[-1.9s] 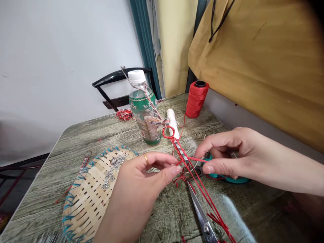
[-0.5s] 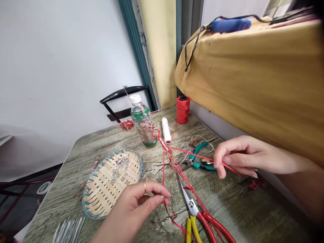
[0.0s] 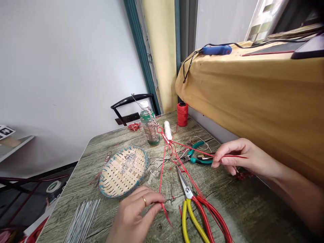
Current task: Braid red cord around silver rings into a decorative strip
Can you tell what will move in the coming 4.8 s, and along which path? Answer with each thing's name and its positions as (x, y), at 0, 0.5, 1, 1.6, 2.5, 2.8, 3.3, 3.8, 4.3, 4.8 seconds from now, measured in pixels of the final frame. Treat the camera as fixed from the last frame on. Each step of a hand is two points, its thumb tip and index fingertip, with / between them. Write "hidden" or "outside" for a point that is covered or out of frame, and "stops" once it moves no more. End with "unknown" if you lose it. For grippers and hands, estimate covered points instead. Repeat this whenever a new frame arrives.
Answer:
left hand: (160, 203)/(168, 204) (183, 219)/(200, 220) (168, 152)/(168, 151) (170, 148)/(166, 148) stops
right hand: (218, 160)/(216, 165) (201, 156)/(199, 156) (178, 149)/(177, 153) (177, 151)/(176, 155) (176, 153)/(174, 157) (177, 154)/(175, 157) (180, 150)/(177, 153) (175, 152)/(174, 157) stops

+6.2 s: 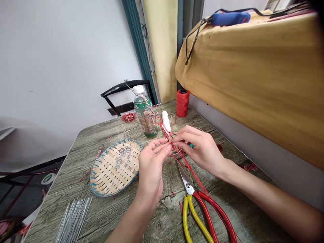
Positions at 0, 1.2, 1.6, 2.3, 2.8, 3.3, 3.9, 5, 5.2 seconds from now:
red braided cord: (171, 142) (176, 148) (175, 148) (173, 146) (172, 146) (168, 142) (170, 143) (176, 144) (175, 145)
left hand: (173, 144)/(167, 140) (175, 155)/(176, 154) (172, 167)/(174, 164) (170, 187)/(180, 187) (163, 191)/(168, 177) (123, 157)/(124, 156) (131, 153)/(130, 155) (179, 161)/(178, 153) (180, 159)/(179, 151)
right hand: (176, 144)/(173, 145) (184, 143)/(181, 138) (195, 138)/(197, 137) (212, 123)/(211, 125) (198, 147)/(195, 150) (194, 147)/(191, 148) (195, 146)/(193, 147) (189, 158)/(186, 160) (188, 159)/(183, 158)

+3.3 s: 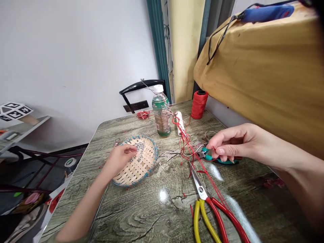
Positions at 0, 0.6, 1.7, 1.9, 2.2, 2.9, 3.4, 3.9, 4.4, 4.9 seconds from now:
red braided cord: (187, 142) (189, 144) (196, 146) (196, 146) (194, 144) (192, 149) (190, 147) (192, 148) (189, 149) (192, 148)
left hand: (138, 152)/(138, 151) (145, 150)/(143, 151) (198, 163)/(199, 155) (200, 162)/(200, 153) (200, 162)/(199, 156) (183, 165)/(187, 167) (186, 176)/(194, 177) unknown
right hand: (216, 152)/(211, 152) (216, 150)/(213, 151) (211, 162)/(206, 164) (209, 163)/(204, 160) (208, 165)/(198, 160) (209, 162)/(202, 162) (210, 164)/(205, 171) (208, 175)/(204, 174) (215, 163)/(209, 167) (216, 164)/(206, 166)

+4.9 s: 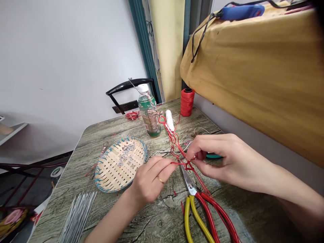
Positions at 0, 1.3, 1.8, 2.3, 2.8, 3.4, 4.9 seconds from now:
left hand: (169, 171)/(177, 166) (178, 169)/(183, 173) (175, 168)/(179, 174) (174, 167)/(178, 173) (175, 164)/(179, 171) (174, 162)/(178, 166) (183, 164)/(183, 169)
right hand: (200, 161)/(190, 163) (195, 163)/(183, 157) (194, 163)/(186, 164) (192, 165)/(185, 164) (190, 168)/(186, 166) (189, 170)/(186, 166) (190, 166)/(188, 166)

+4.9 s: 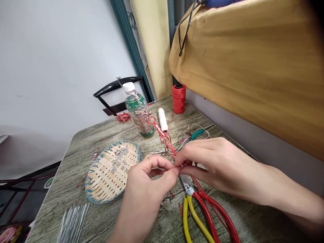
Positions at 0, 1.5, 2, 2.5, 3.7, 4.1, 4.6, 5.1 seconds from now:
red braided cord: (171, 148) (173, 152) (172, 151) (171, 150) (176, 155) (175, 154) stops
left hand: (176, 167)/(176, 173) (179, 163)/(177, 163) (179, 160)/(177, 161) (179, 159)/(173, 163) (188, 189)/(185, 185) (188, 188)/(185, 186) (186, 167)/(185, 169) (185, 162)/(181, 163)
right hand: (183, 169)/(181, 169) (191, 154)/(189, 159) (183, 162)/(183, 168) (183, 159)/(182, 166) (191, 150)/(179, 149) (190, 165)/(188, 168) (186, 168)/(182, 171) (186, 164)/(188, 168)

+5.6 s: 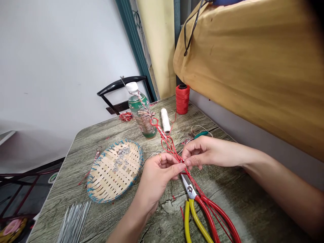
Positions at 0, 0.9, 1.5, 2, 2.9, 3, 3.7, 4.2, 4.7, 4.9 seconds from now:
left hand: (187, 164)/(181, 166) (182, 158)/(181, 164) (184, 158)/(179, 160) (183, 159)/(180, 162) (168, 149)/(166, 145) (166, 149)/(165, 144) (170, 148)/(169, 144) (181, 156)/(175, 161) (176, 156)/(177, 164) (173, 157)/(174, 162)
right hand: (186, 166)/(186, 169) (182, 169)/(186, 169) (183, 168)/(188, 169) (182, 166)/(188, 166) (181, 147)/(183, 152) (182, 148)/(184, 152) (182, 150)/(185, 156) (182, 153)/(185, 159) stops

